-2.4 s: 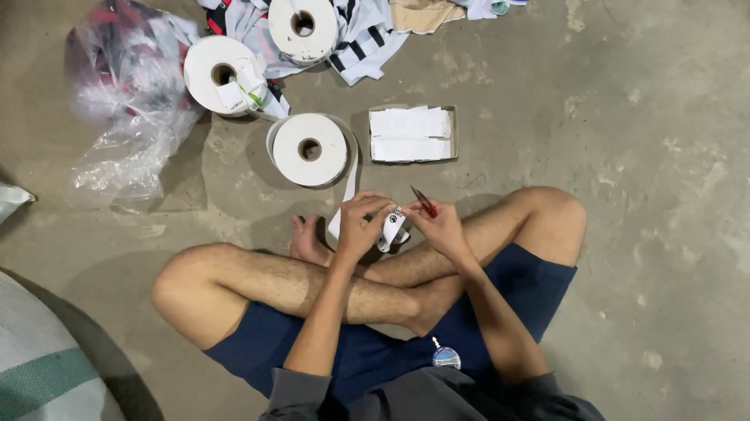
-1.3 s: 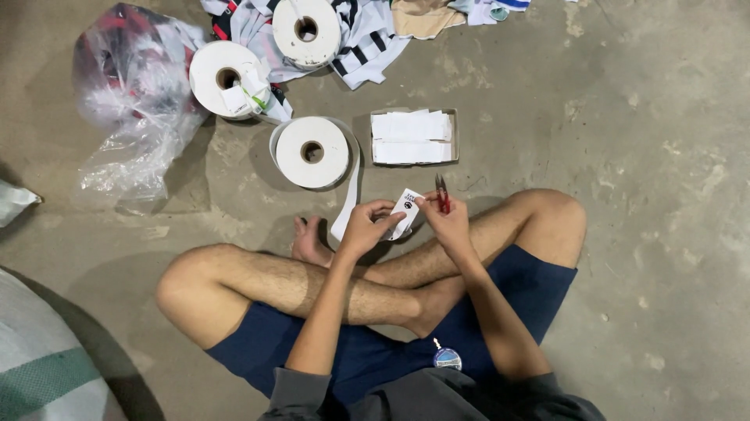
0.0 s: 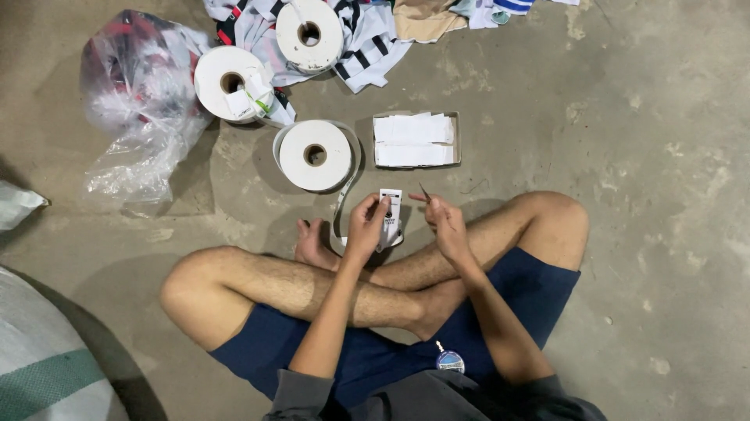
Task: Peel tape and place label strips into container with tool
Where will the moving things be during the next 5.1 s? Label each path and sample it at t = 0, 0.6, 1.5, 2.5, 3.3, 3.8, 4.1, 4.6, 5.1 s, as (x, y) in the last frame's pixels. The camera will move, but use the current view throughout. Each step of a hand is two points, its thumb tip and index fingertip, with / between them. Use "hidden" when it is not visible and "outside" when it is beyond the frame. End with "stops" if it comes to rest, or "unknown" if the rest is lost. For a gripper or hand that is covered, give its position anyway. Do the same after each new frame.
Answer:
red-handled thread snips: (427, 196) (419, 207) (418, 208) (420, 212) (449, 205) (449, 204) (421, 197) (412, 205) (415, 205)
long white printed label strip: (389, 218) (381, 216) (383, 216) (387, 216) (404, 213) (396, 218) (379, 209) (382, 210) (387, 213)
left hand: (387, 198)/(392, 201) (381, 198)/(385, 201) (385, 200)/(389, 204) (390, 203)/(396, 205) (407, 220)/(411, 195) (404, 206)/(402, 198) (372, 190)/(376, 189) (376, 189)/(379, 188) (399, 203)/(391, 194)
right hand: (432, 195)/(417, 213) (411, 215)/(422, 204) (413, 216)/(422, 205) (412, 216)/(421, 206) (416, 207)/(437, 209) (412, 212)/(438, 212) (426, 203)/(424, 201) (410, 212)/(411, 197) (409, 213)/(414, 195)

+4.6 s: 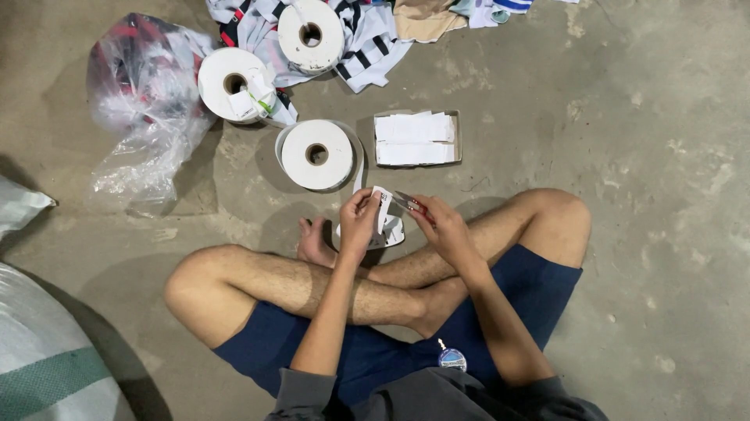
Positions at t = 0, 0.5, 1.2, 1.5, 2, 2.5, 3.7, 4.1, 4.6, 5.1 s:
red-handled thread snips: (414, 206) (417, 207) (419, 206) (419, 207) (437, 199) (444, 199) (454, 189) (414, 132) (430, 201) (442, 208)
long white printed label strip: (383, 212) (388, 215) (391, 216) (391, 217) (393, 220) (391, 219) (388, 221) (390, 220) (389, 209) (403, 205)
small white printed label: hidden hidden hidden hidden hidden (415, 202) (418, 192) (409, 127) hidden hidden
left hand: (377, 191)/(380, 190) (400, 204)/(392, 196) (402, 209)/(395, 205) (403, 209)/(396, 205) (404, 211)/(401, 205) (391, 205)/(396, 198) (393, 201)/(387, 189) (388, 199)/(388, 197) (380, 191)/(390, 196) (407, 209)/(407, 203)
right hand: (411, 213)/(413, 198) (411, 214)/(415, 196) (412, 213)/(418, 201) (413, 212)/(418, 203) (425, 200)/(425, 196) (431, 196)/(425, 199) (422, 192)/(431, 194) (416, 137)/(415, 125) (398, 210)/(421, 215) (406, 208)/(432, 222)

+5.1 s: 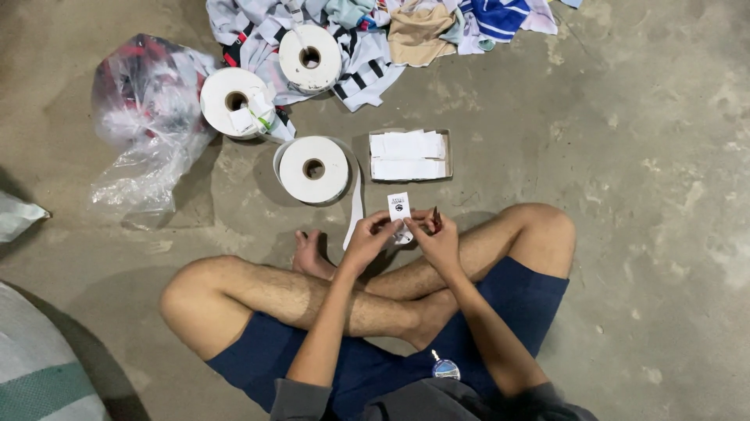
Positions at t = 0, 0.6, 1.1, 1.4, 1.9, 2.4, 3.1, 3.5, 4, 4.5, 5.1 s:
red-handled thread snips: (437, 219) (456, 211) (483, 208) (487, 209) (458, 209) (424, 223) (433, 220) (447, 207) (445, 204) (457, 207) (401, 236)
long white printed label strip: (400, 216) (413, 212) (423, 208) (422, 206) (397, 210) (386, 211) (393, 221) (409, 226) (406, 214) (401, 217) (381, 212)
left hand: (404, 220)/(403, 215) (412, 230)/(413, 223) (408, 238)/(402, 229) (403, 227)/(394, 213) (392, 215)/(388, 215) (389, 212)/(389, 215) (391, 214)/(392, 210) (404, 221)/(405, 211) (390, 218)/(390, 211) (398, 222)/(400, 235) (380, 224)/(365, 208)
right hand: (403, 219)/(428, 233) (420, 205)/(442, 226) (449, 192)/(466, 217) (454, 194)/(467, 216) (438, 205)/(448, 219) (397, 230)/(419, 232) (411, 225)/(428, 230) (420, 219)/(440, 224) (423, 216)/(430, 218) (449, 203)/(450, 211) (386, 256)/(389, 233)

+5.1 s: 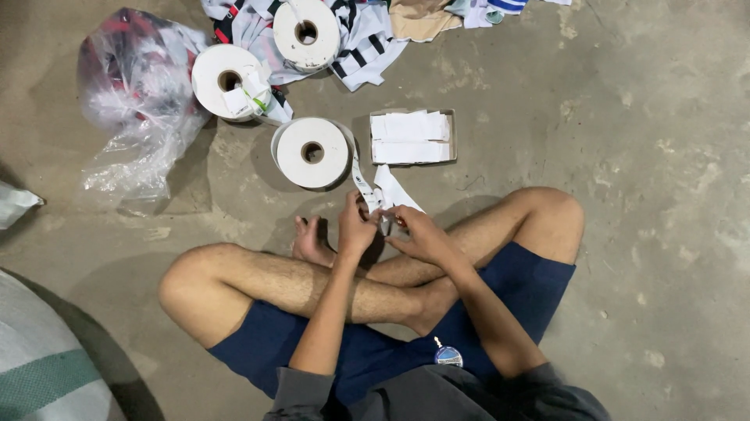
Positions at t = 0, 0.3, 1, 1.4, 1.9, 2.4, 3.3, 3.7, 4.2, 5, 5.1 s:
red-handled thread snips: (401, 221) (416, 218) (436, 205) (427, 206) (425, 208) (418, 215) (446, 193) (468, 193) (462, 191) (482, 186) (451, 193)
long white printed label strip: (381, 196) (382, 205) (394, 195) (390, 193) (387, 187) (384, 197) (400, 196) (408, 199) (404, 193) (415, 191) (404, 189)
left hand: (379, 208)/(364, 192) (369, 189)/(365, 188) (393, 194)/(391, 200) (388, 201)/(381, 203) (388, 202)/(383, 200) (370, 192)/(369, 192) (407, 219)/(405, 217) (409, 222)/(405, 215) (400, 209)/(390, 202) (406, 218)/(399, 212) (399, 212)/(397, 208)
right hand: (385, 241)/(388, 218) (392, 223)/(404, 220) (401, 209)/(429, 219) (395, 209)/(420, 216) (398, 212)/(419, 220) (388, 224)/(416, 228) (416, 193)/(439, 207) (427, 186)/(455, 204) (430, 175)/(444, 190) (457, 173)/(471, 191) (417, 186)/(443, 200)

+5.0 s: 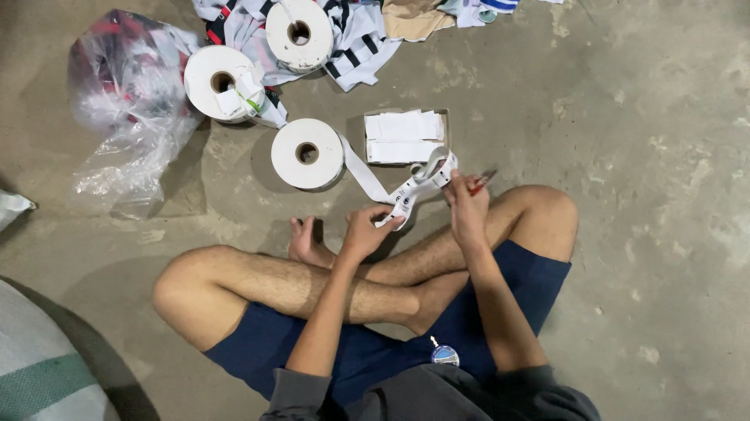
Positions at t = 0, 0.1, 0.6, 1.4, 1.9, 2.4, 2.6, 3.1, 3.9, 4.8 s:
red-handled thread snips: (479, 184) (448, 191) (435, 195) (427, 198) (496, 186) (436, 190) (444, 189) (479, 167) (439, 186) (464, 179)
long white printed label strip: (412, 189) (402, 188) (395, 187) (395, 191) (419, 193) (401, 194) (401, 191) (423, 198) (405, 184) (412, 199)
left hand: (404, 217)/(397, 211) (397, 210)/(395, 207) (398, 212)/(394, 208) (400, 209)/(396, 208) (403, 218)/(400, 216) (397, 206)/(398, 203) (395, 204)/(401, 203) (419, 233)/(426, 235) (405, 218)/(395, 199) (411, 221)/(409, 219)
right hand: (454, 171)/(469, 188) (414, 185)/(440, 198) (398, 199)/(427, 206) (400, 202)/(426, 207) (457, 170)/(478, 192) (405, 193)/(429, 203) (411, 184)/(432, 198) (441, 159)/(466, 177) (401, 189)/(430, 202) (425, 170)/(447, 189)

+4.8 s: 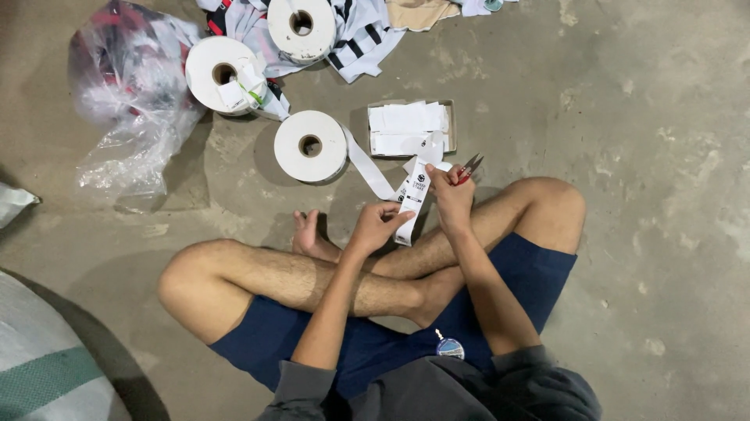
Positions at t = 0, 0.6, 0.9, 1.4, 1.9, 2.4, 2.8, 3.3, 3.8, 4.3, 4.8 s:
red-handled thread snips: (466, 172) (452, 174) (447, 184) (444, 189) (456, 184) (471, 161) (470, 162) (462, 159) (458, 161) (458, 169) (460, 169)
long white printed label strip: (414, 193) (408, 186) (403, 178) (405, 175) (400, 173) (406, 160) (408, 172) (408, 181) stops
left hand: (413, 215)/(411, 213) (405, 205)/(404, 201) (398, 194)/(396, 191) (398, 196)/(388, 182) (395, 179)/(390, 171) (406, 155)/(400, 146) (401, 156)/(398, 150) (411, 162)/(408, 156) (403, 162)/(402, 155) (406, 165)/(407, 159) (406, 165)/(408, 160)
right hand: (427, 163)/(450, 182) (414, 171)/(436, 185) (415, 183)/(437, 192) (412, 193)/(440, 204) (409, 177)/(441, 190) (418, 151)/(450, 171) (419, 153)/(450, 170) (423, 156)/(450, 167) (428, 161)/(447, 170) (416, 169)/(446, 178) (417, 167)/(447, 177)

